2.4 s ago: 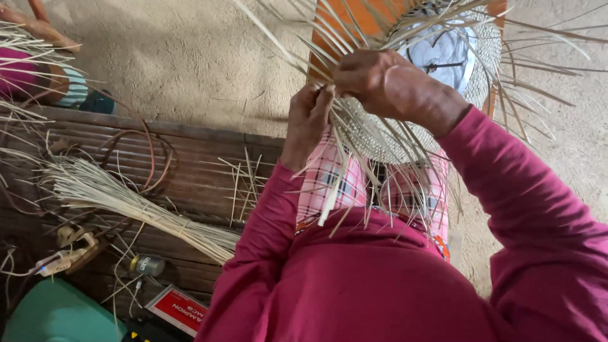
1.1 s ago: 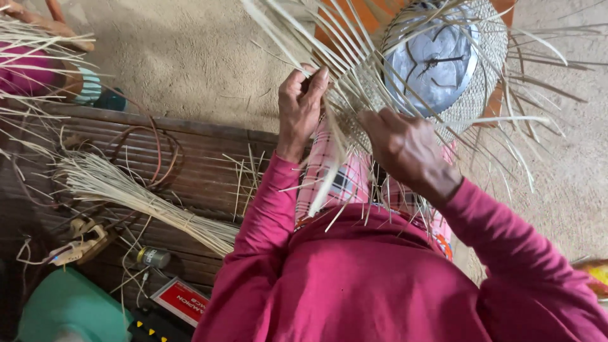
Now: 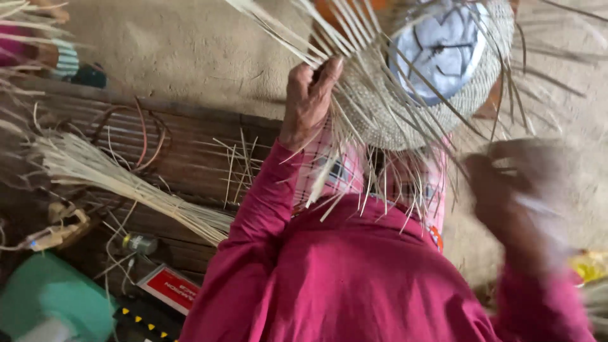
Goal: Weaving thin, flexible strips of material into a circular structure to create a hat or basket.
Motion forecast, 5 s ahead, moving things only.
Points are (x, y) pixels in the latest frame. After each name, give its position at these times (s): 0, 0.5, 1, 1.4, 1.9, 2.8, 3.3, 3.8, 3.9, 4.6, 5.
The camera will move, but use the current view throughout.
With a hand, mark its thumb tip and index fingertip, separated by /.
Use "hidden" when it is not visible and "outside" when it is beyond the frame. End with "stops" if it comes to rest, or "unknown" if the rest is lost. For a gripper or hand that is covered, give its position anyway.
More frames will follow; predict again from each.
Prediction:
partly woven straw hat on a round form: (427, 66) (410, 58) (410, 58) (410, 58) (431, 57) (427, 57) (426, 48) (419, 53) (420, 54) (422, 52) (429, 54)
single thin straw strip: (440, 138) (212, 119) (211, 158) hidden hidden hidden hidden hidden hidden hidden hidden
left hand: (331, 64)/(330, 74) (185, 138)/(229, 134) (212, 165)/(222, 166) (240, 151)/(249, 137) (365, 43)/(361, 11) (372, 29)/(370, 13) (379, 21)/(376, 23) (335, 0)/(372, 17) (354, 11)/(373, 20) (377, 12)/outside (368, 32)/outside
right hand: (495, 160)/(495, 182) (279, 204)/(289, 203) (264, 231)/(253, 226) (437, 83)/(454, 29) (377, 98)/(394, 55) (418, 17)/(410, 34) outside (394, 11)/(386, 11) (387, 8)/(382, 5) (401, 1)/(398, 1) (306, 102)/(305, 100)

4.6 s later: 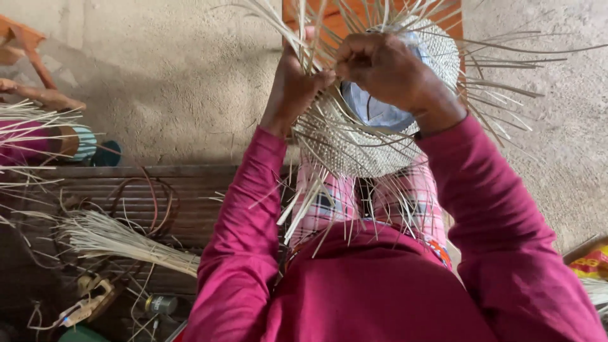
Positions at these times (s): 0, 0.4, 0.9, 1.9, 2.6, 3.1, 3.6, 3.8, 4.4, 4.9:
partly woven straw hat on a round form: (380, 96) (385, 99) (377, 101) (366, 108) (374, 103) (376, 96) (379, 96) (376, 94) (376, 97) (384, 97)
left hand: (330, 74)/(310, 26) (322, 96)/(305, 35) (289, 129)/(287, 142) (282, 134)/(283, 146) (283, 132)/(292, 132) (285, 125)/(292, 115) (290, 122)/(295, 107) (286, 120)/(292, 109) (291, 124)/(293, 111) (291, 122)/(298, 111)
right hand: (343, 70)/(340, 70) (278, 160)/(277, 159) (286, 149)/(268, 149) (346, 58)/(343, 63) (277, 128)/(289, 125) (282, 104)/(293, 99) (273, 92)/(278, 97) (279, 106)/(297, 96) (293, 112)/(292, 112) (289, 89)/(294, 92)

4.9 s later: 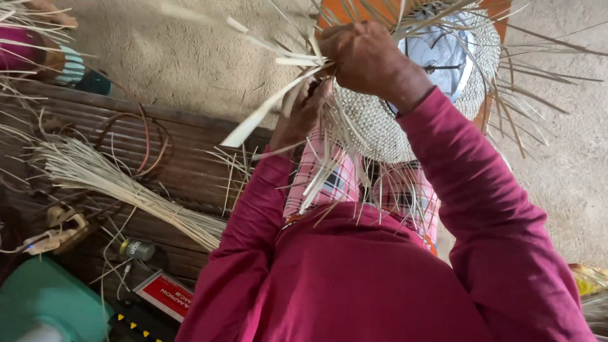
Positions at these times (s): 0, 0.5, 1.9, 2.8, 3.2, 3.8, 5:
left hand: (326, 87)/(334, 76) (329, 84)/(335, 84) (331, 79)/(342, 65) (339, 75)/(340, 78) (342, 71)/(347, 59) (342, 68)/(336, 75) (359, 59)/(359, 51)
right hand: (329, 51)/(333, 55) (334, 77)/(334, 84) (356, 57)/(347, 58) (348, 73)/(347, 66) (346, 34)/(341, 37) (361, 54)/(363, 61) (373, 48)/(368, 61)

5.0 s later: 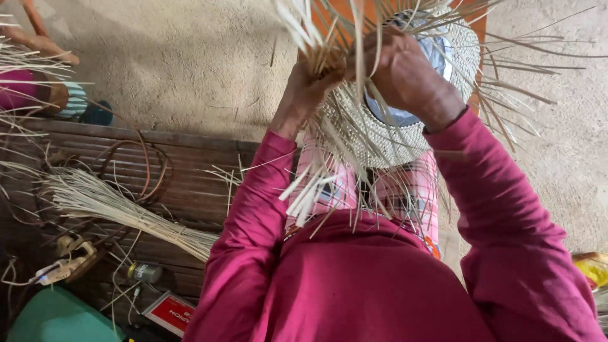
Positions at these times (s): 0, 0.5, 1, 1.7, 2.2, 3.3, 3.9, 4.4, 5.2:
partly woven straw hat on a round form: (401, 86) (406, 89) (405, 88) (401, 89) (405, 88) (406, 90) stops
left hand: (343, 73)/(343, 66) (352, 70)/(352, 70) (335, 62)/(337, 48) (344, 70)/(346, 73) (350, 73)/(353, 58) (360, 66)/(365, 57) (356, 69)/(350, 68) (361, 70)/(356, 55) (358, 64)/(347, 66)
right hand: (355, 62)/(351, 74) (348, 61)/(359, 58) (343, 41)/(351, 50) (360, 61)/(362, 67) (351, 38)/(346, 40) (374, 47)/(372, 51) unknown

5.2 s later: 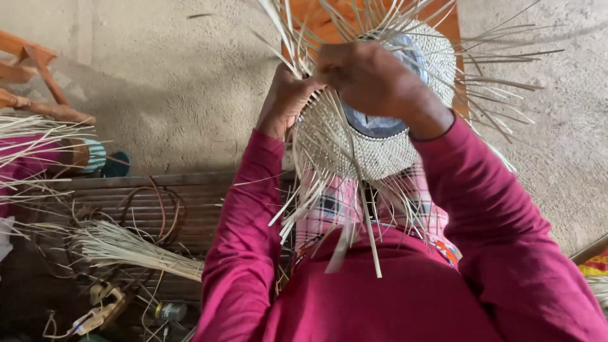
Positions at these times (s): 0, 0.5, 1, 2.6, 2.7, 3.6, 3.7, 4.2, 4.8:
partly woven straw hat on a round form: (378, 98) (376, 101) (368, 101) (368, 103) (366, 102) (377, 99) stops
left hand: (327, 79)/(318, 83) (302, 118)/(298, 106) (297, 124)/(297, 120) (295, 132)/(296, 130) (292, 134)/(293, 130) (258, 130)/(277, 116) (261, 148)/(274, 119) (293, 125)/(294, 116) (292, 126)/(296, 121)
right hand: (325, 76)/(322, 80) (287, 168)/(280, 170) (295, 169)/(292, 177) (297, 109)/(297, 103) (296, 114)/(301, 114) (292, 108)/(293, 111) (304, 107)/(304, 113) (286, 103)/(295, 98) (299, 112)/(299, 120)

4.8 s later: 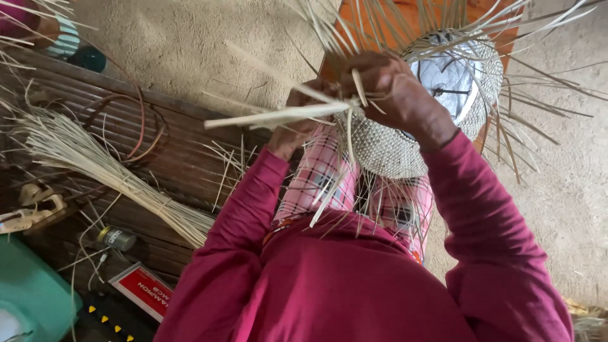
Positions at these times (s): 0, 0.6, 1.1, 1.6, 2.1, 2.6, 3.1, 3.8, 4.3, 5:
partly woven straw hat on a round form: (426, 105) (430, 103) (435, 102) (430, 103) (427, 103) (430, 104) (438, 103) (430, 102) stops
left hand: (332, 99)/(337, 95) (341, 104)/(345, 94) (350, 95)/(355, 86) (341, 110)/(349, 98) (350, 89)/(353, 87) (355, 88)/(358, 85) (339, 62)/(335, 54) (361, 81)/(365, 82) (365, 82)/(364, 83) (371, 74)/(369, 75)
right hand: (349, 87)/(347, 95) (342, 72)/(346, 70) (352, 61)/(356, 75) (360, 74)/(365, 66) (366, 64)/(369, 69) (368, 72)/(365, 75) (377, 67)/(389, 79) (365, 71)/(375, 74) (380, 63)/(386, 55) (375, 64)/(385, 59)

